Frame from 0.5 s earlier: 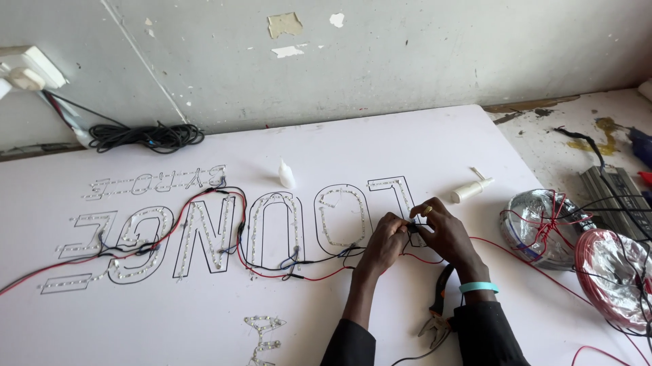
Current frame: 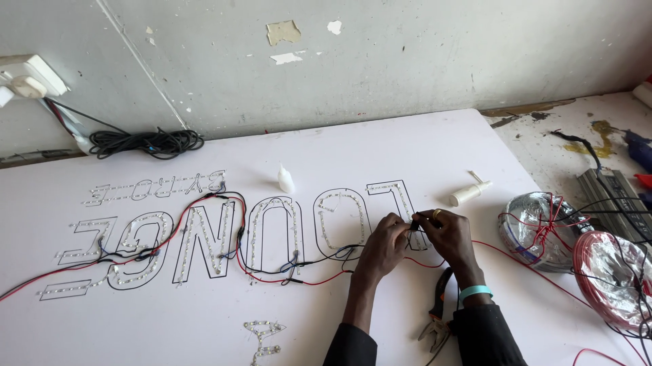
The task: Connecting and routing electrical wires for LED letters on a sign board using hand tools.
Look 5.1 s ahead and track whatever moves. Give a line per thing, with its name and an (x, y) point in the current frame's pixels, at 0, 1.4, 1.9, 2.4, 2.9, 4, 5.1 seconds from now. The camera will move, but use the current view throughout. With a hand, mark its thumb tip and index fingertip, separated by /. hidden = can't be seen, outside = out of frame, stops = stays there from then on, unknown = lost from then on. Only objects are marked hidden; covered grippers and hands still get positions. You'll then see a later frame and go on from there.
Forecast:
left hand: (408, 235)/(411, 231) (400, 225)/(409, 229) (397, 224)/(405, 227) (396, 223)/(405, 225) (411, 231)/(414, 227) (405, 234)/(411, 231) (404, 230)/(411, 227)
right hand: (413, 218)/(415, 217) (415, 236)/(409, 222) (420, 215)/(413, 220) (423, 233)/(410, 218) (414, 216)/(416, 217) (413, 220)/(411, 221) (414, 224)/(415, 228)

